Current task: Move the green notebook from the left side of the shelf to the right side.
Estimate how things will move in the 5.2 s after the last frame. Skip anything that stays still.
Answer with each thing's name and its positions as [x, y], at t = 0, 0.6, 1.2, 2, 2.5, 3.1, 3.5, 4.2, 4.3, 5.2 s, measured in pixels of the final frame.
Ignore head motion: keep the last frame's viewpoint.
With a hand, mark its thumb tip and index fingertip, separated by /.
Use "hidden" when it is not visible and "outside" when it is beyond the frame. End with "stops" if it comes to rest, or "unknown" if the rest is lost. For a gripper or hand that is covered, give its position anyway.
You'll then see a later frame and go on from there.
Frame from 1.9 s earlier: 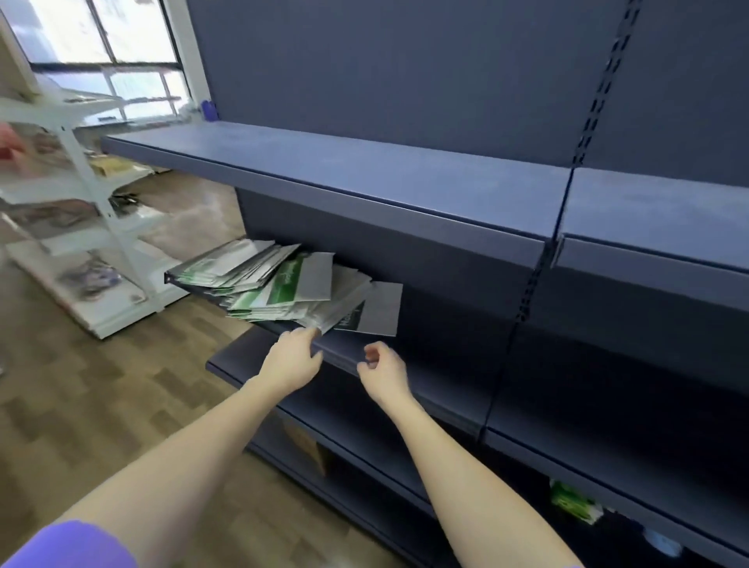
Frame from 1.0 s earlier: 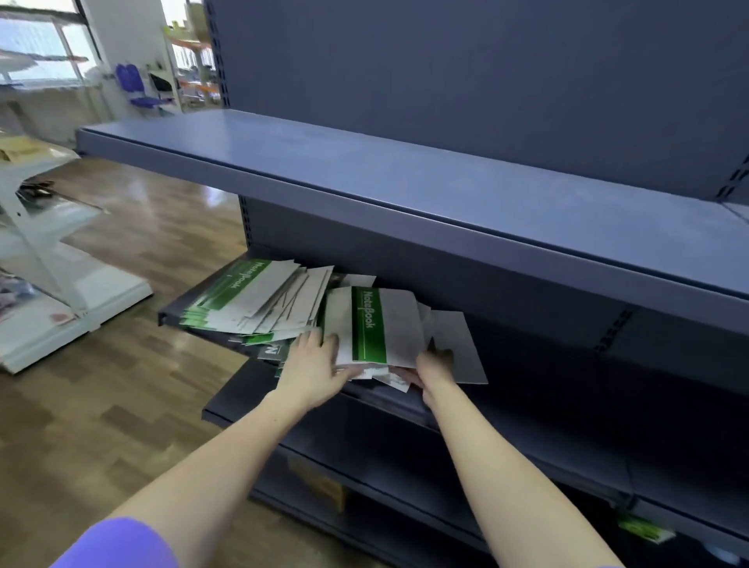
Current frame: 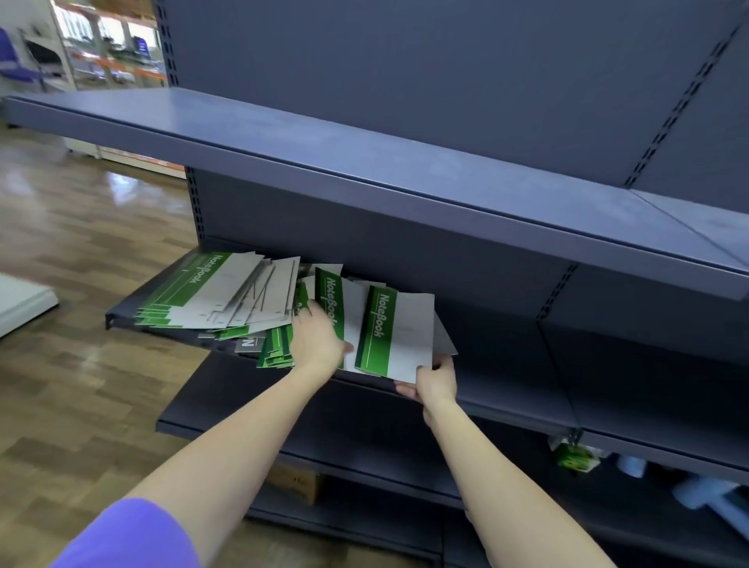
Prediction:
green and white notebook: [396, 334] [452, 390] [669, 520] outside outside outside outside hidden hidden hidden
green and white notebook: [341, 319] [401, 371] [625, 484] outside outside outside outside outside outside outside
left hand: [352, 349]/[313, 311] [383, 378]/[381, 348] [578, 473]/[590, 466] outside outside outside outside outside outside outside
right hand: [423, 375]/[426, 359] [478, 446]/[481, 424] outside outside outside outside outside outside outside outside

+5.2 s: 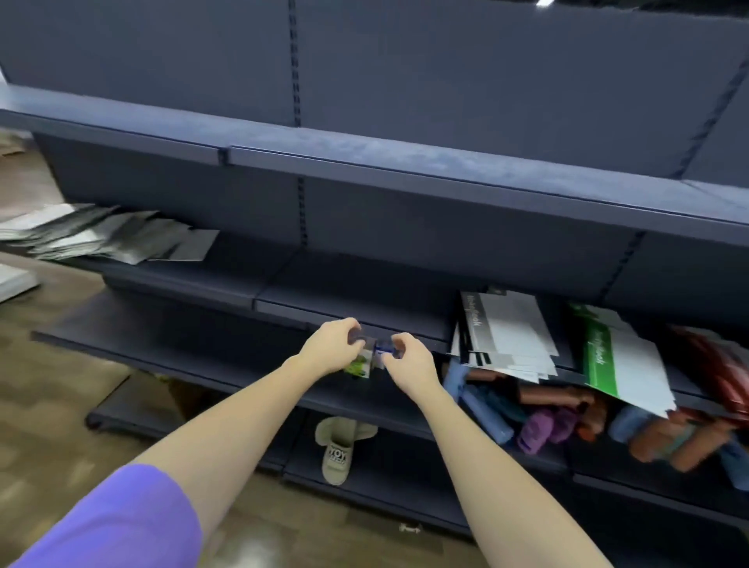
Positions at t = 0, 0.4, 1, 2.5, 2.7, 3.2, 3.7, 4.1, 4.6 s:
green and white notebook: [94, 228] [94, 228] [94, 228] [125, 237] [124, 238] [121, 238] [128, 245] [140, 254] [201, 278]
green and white notebook: hidden hidden hidden [71, 218] [71, 219] [79, 227] [81, 228] [96, 236] [163, 257]
left hand: [362, 341]/[359, 333] [247, 330]/[244, 322] [136, 269]/[134, 265] [66, 236]/[76, 242] [68, 239]/[77, 244] [78, 239]/[75, 236] [86, 256]/[71, 235] [79, 244]/[76, 231] [142, 258]/[148, 250]
right hand: [384, 354]/[392, 338] [280, 331]/[292, 321] [173, 274]/[180, 268] [124, 240]/[140, 241] [127, 242]/[137, 240] [126, 242]/[134, 239] [133, 251]/[143, 251] [147, 259]/[160, 257] [214, 291]/[217, 288]

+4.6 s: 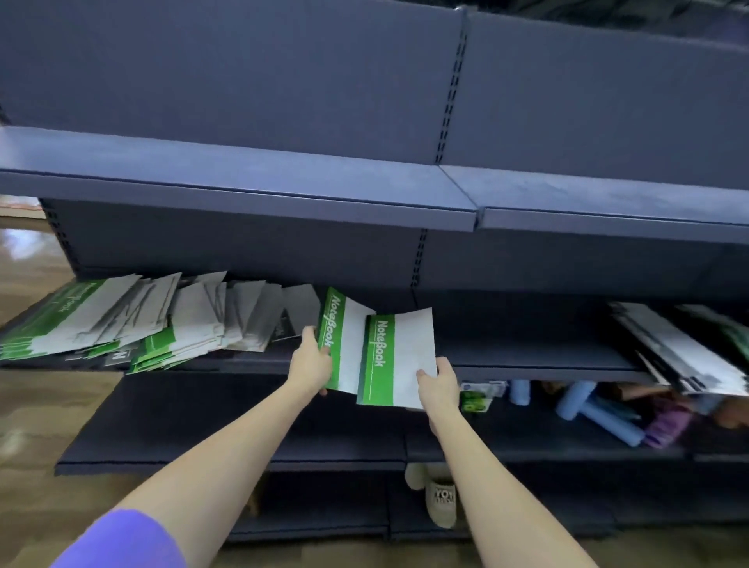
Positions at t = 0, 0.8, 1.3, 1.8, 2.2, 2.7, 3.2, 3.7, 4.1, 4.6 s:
green and white notebook: [397, 358] [735, 438] outside outside outside outside hidden hidden hidden hidden
green and white notebook: [345, 342] [626, 393] [727, 347] [739, 342] [720, 338] [723, 330] outside stops
left hand: [322, 348]/[321, 336] [593, 393]/[596, 393] [697, 344]/[698, 341] [725, 332]/[725, 336] [710, 326]/[694, 322] [713, 327]/[703, 323] outside/[742, 340] outside/[746, 348] outside/[745, 327] [645, 358]/[619, 341]
right hand: [424, 372]/[423, 367] [728, 469]/[723, 458] outside outside outside outside outside outside outside [668, 373]/[655, 358]

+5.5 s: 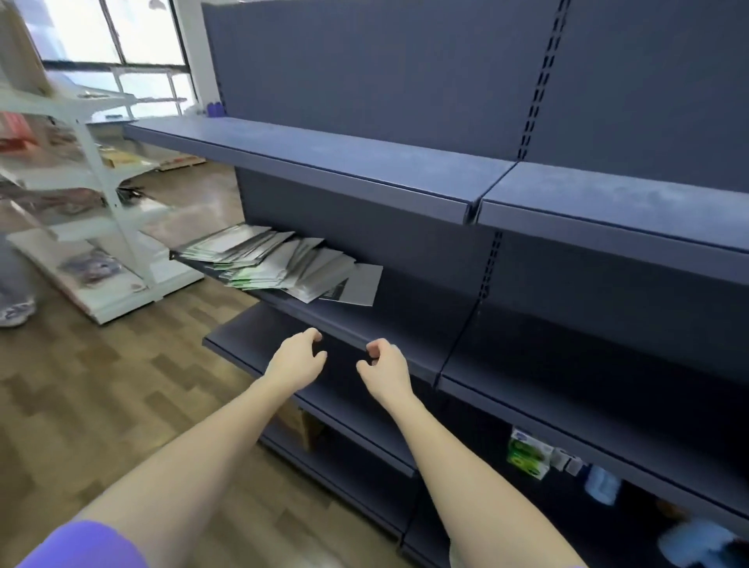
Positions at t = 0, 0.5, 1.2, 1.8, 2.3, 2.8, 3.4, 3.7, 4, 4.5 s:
green and white notebook: [267, 265] [267, 265] [267, 265] [276, 265] [305, 271] [307, 288] [378, 376] [491, 512] outside outside
green and white notebook: hidden hidden hidden hidden [271, 261] [281, 288] [353, 363] [448, 451] [533, 507] outside
left hand: [321, 352]/[318, 338] [262, 297]/[266, 283] [260, 284]/[268, 270] [254, 286]/[260, 267] [256, 282]/[267, 276] [260, 312]/[278, 292] [324, 364]/[326, 370] [395, 427]/[408, 416] [478, 485]/[482, 474] outside
right hand: [361, 363]/[365, 348] [300, 304]/[303, 297] [276, 273]/[289, 271] [284, 281]/[293, 282] [314, 299]/[323, 289] [304, 320]/[313, 311] [369, 423]/[381, 408] outside/[488, 558] outside outside

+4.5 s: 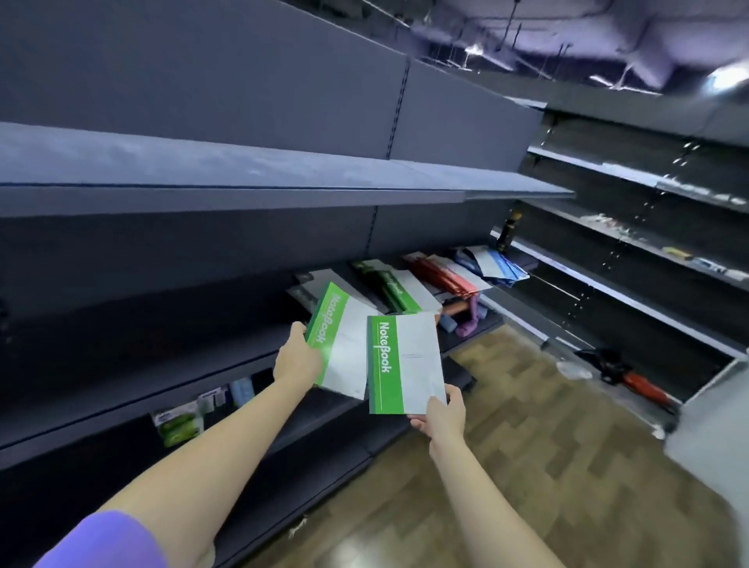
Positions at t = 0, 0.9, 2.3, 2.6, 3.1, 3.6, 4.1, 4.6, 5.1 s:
green and white notebook: [405, 363] [428, 292] hidden hidden hidden hidden hidden hidden hidden
green and white notebook: [339, 342] [374, 289] [413, 292] stops
left hand: [306, 352]/[309, 342] [366, 288]/[361, 283] [410, 304]/[397, 292] [400, 304]/[386, 288] [314, 372]/[288, 353] [132, 547]/[83, 521] outside outside outside
right hand: [437, 407]/[432, 390] [447, 312]/[442, 304] [441, 298]/[437, 291] [425, 302]/[419, 293] [334, 365]/[323, 340] [177, 542]/[158, 491] outside outside outside

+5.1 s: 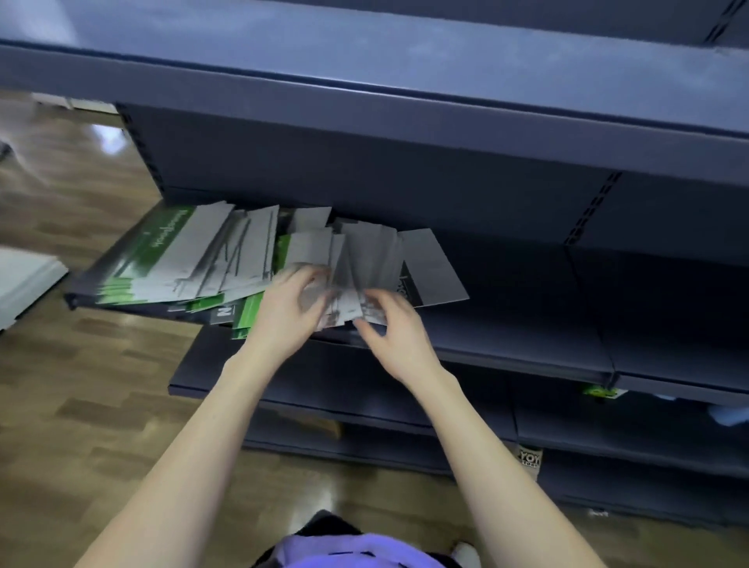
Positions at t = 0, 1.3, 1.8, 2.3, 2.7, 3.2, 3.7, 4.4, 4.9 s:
green and white notebook: hidden [393, 280] [416, 281] [493, 322] [513, 353] [521, 353] [660, 414] outside outside
green and white notebook: [302, 262] [314, 277] [337, 286] [402, 306] [436, 322] [450, 330] [562, 375] outside outside
left hand: [332, 293]/[327, 277] [330, 328]/[338, 301] [364, 335]/[362, 319] [409, 360]/[423, 337] [456, 378]/[440, 352] [407, 343]/[426, 304] [530, 384]/[536, 342] outside outside
right hand: [359, 320]/[363, 295] [411, 296]/[407, 290] [460, 313]/[462, 304] [525, 370]/[532, 366] [542, 397]/[549, 392] [538, 393]/[545, 387] [685, 476]/[698, 471] outside outside

